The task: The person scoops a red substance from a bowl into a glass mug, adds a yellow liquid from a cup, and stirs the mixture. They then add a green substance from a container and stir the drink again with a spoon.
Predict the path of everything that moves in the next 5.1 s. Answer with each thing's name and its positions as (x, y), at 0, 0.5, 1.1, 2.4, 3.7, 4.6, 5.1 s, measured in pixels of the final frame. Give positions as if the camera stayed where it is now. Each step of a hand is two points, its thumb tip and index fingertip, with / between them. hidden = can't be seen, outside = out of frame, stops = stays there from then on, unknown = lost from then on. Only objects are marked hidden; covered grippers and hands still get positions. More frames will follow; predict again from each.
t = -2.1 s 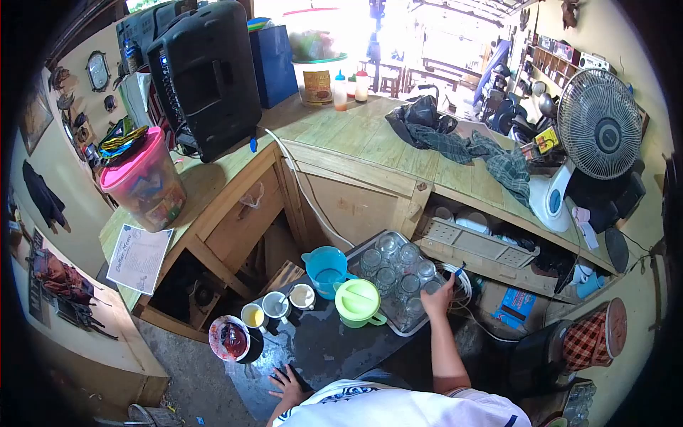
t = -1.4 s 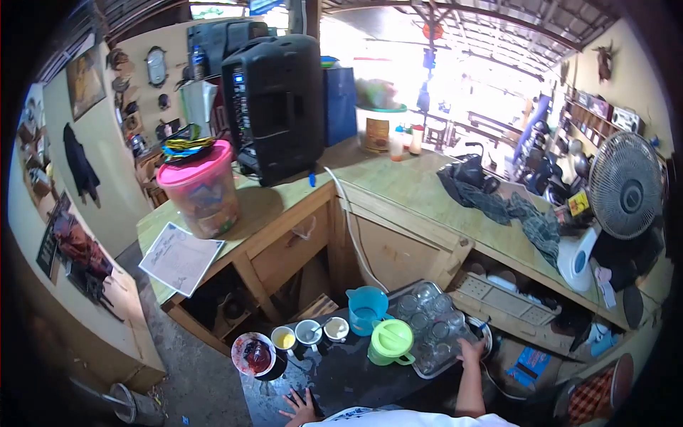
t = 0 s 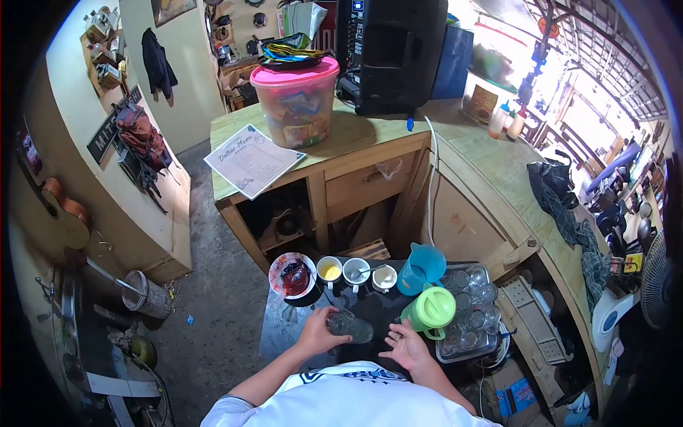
plastic bag of red syrup: (295, 278) (295, 278) (294, 277) (297, 274) (277, 269) (356, 335) (353, 343)
metal spoon: hidden hidden hidden (438, 283) (429, 284) (390, 320) (390, 324)
left hand: (350, 338)/(338, 314) (359, 342)/(348, 306) (319, 287)/(311, 292) (305, 281)/(291, 274) (266, 264)/(286, 247) (356, 346)/(371, 319) (349, 337)/(364, 329)
right hand: (389, 329)/(402, 324) (401, 327)/(401, 320) (406, 323)/(403, 321) (453, 285)/(442, 279) (442, 289)/(434, 285) (396, 326)/(383, 340) (396, 333)/(383, 349)

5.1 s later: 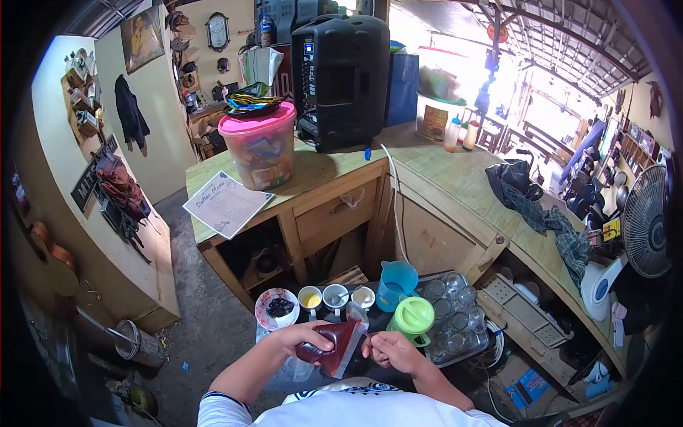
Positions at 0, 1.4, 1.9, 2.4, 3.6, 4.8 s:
clear glass mug: (335, 349) (335, 349) (335, 349) (335, 349) (346, 321) (342, 325)
plastic bag of red syrup: (331, 347) (312, 348) (274, 308) stops
metal spoon: (365, 330) (362, 335) (374, 332) (386, 339) (384, 328) (381, 326)
left hand: (328, 345)/(343, 339) (314, 345)/(332, 345) (285, 318)/(270, 306) (301, 347)/(296, 326) (350, 338)/(341, 303) (345, 340)/(336, 307)
right hand: (372, 337)/(364, 354) (371, 337)/(365, 360) (376, 342)/(366, 348) (384, 347)/(387, 340) (397, 319)/(400, 312) (405, 299)/(398, 296)

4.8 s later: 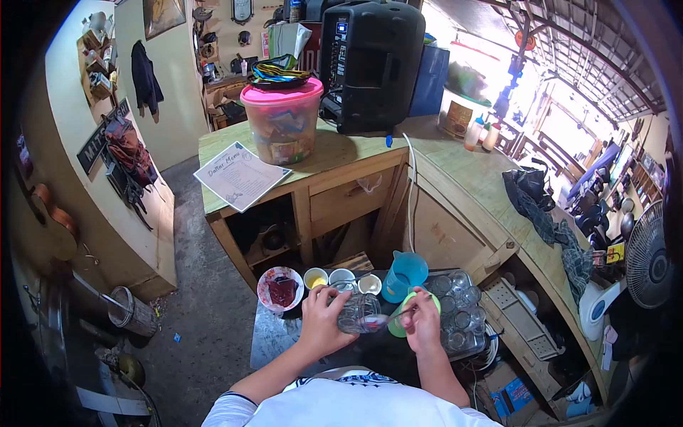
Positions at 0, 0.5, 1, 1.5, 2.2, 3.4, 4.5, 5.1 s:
clear glass mug: (355, 313) (356, 314) (359, 314) (370, 337) (357, 339) (358, 323) (351, 297) (355, 304)
metal spoon: (392, 317) (395, 323) (387, 306) (380, 322) (378, 319) (403, 327) (392, 309) (395, 325)
left hand: (356, 329)/(351, 294) (356, 333)/(351, 297) (360, 336)/(346, 296) (362, 366)/(377, 317) (336, 360)/(383, 322) (359, 338)/(357, 299) (354, 301)/(347, 279) (365, 318)/(350, 284)
right hand: (419, 292)/(412, 288) (415, 291)/(413, 281) (397, 300)/(397, 289) (390, 326)/(385, 315) (395, 322)/(386, 316) (410, 335)/(402, 316) (441, 300)/(410, 297) (426, 314)/(421, 292)

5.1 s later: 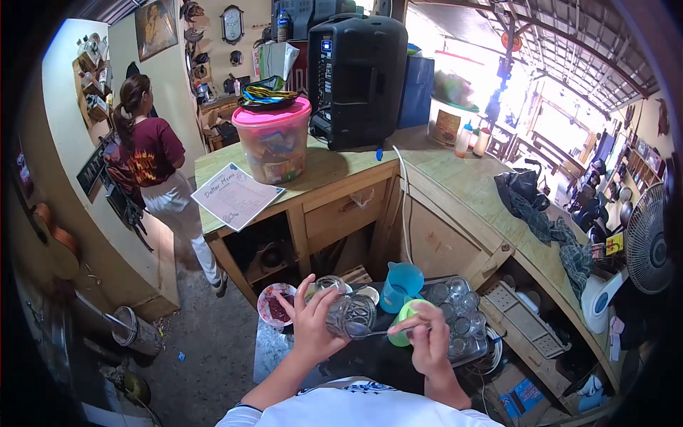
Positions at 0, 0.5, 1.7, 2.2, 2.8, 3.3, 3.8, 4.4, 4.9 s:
clear glass mug: (346, 314) (358, 331) (352, 351) (345, 344) (344, 353) (343, 355) (342, 351) (344, 339) (338, 340)
metal spoon: (385, 332) (376, 321) (358, 343) (376, 340) (373, 360) (362, 358) (371, 355) (370, 338) (354, 336)
left hand: (358, 327)/(341, 295) (365, 355)/(351, 314) (353, 376)/(354, 330) (346, 370)/(346, 325) (342, 378)/(345, 334) (344, 376)/(346, 333) (341, 373)/(341, 331) (345, 363)/(345, 319) (340, 365)/(338, 321)
right hand: (415, 320)/(409, 300) (389, 319)/(382, 295) (373, 353)/(354, 339) (404, 338)/(390, 309) (402, 352)/(385, 324) (378, 349)/(358, 348) (401, 326)/(377, 328) (392, 317)/(376, 305) (357, 337)/(350, 313)

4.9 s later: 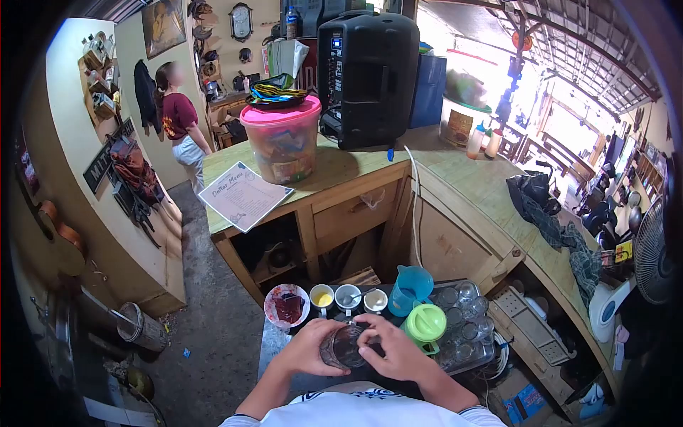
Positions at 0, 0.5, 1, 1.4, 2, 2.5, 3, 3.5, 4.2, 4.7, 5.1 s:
clear glass mug: (345, 347) (352, 342) (360, 344) (353, 348) (351, 358) (355, 359) (350, 353) (352, 334) (344, 309) stops
metal spoon: (362, 345) (366, 325) (367, 330) (358, 337) (357, 351) (364, 357) (369, 354) (391, 349) (374, 336) (382, 320) (385, 336)
left hand: (346, 373)/(346, 328) (355, 370)/(355, 327) (363, 371)/(365, 329) (355, 372)/(355, 329) (361, 385)/(359, 338) (360, 387)/(359, 344) (353, 380)/(350, 334) (354, 354)/(350, 309) (355, 313)/(333, 289) stops
right hand: (365, 346)/(359, 322) (384, 322)/(380, 310) (385, 325)/(372, 321) (371, 336)/(357, 330) (372, 353)/(354, 349) (380, 361)/(360, 351) (380, 348)/(378, 312) (399, 359)/(409, 319) (402, 335)/(379, 326) (413, 314)/(397, 307) (432, 319)/(422, 308)

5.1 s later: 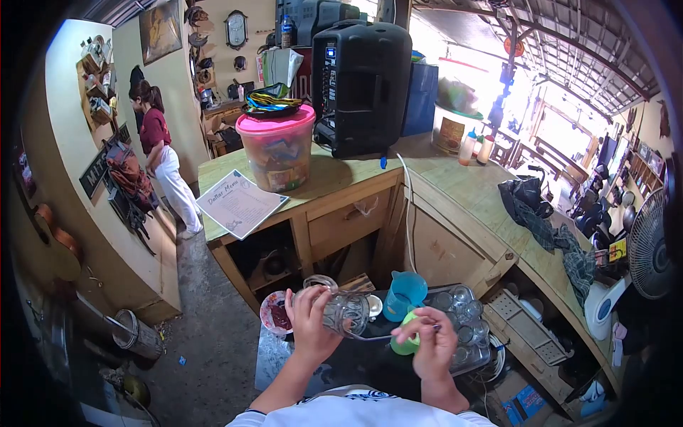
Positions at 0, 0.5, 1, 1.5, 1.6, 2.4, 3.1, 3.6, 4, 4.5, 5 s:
clear glass mug: (340, 311) (349, 322) (346, 331) (352, 356) (351, 356) (362, 347) (360, 337) (357, 334) (350, 317) (344, 310) (345, 312)
metal spoon: (381, 337) (387, 327) (361, 320) (364, 337) (362, 334) (374, 333) (373, 333) (378, 328) (382, 333) (374, 331) (383, 348)
left hand: (347, 320)/(331, 293) (355, 335)/(341, 300) (357, 359)/(347, 314) (335, 380)/(373, 337) (333, 379)/(373, 338) (356, 379)/(376, 328) (365, 369)/(368, 320) (364, 360)/(353, 311) (363, 335)/(348, 297) (357, 316)/(337, 288) (356, 323)/(342, 293)
right hand: (426, 320)/(416, 309) (397, 335)/(396, 317) (373, 323)/(366, 313) (389, 326)/(375, 312) (381, 331)/(365, 318) (395, 332)/(383, 311) (388, 337)/(374, 314) (403, 326)/(394, 292) (395, 334)/(387, 309) (412, 328)/(388, 317) (442, 341)/(417, 332)

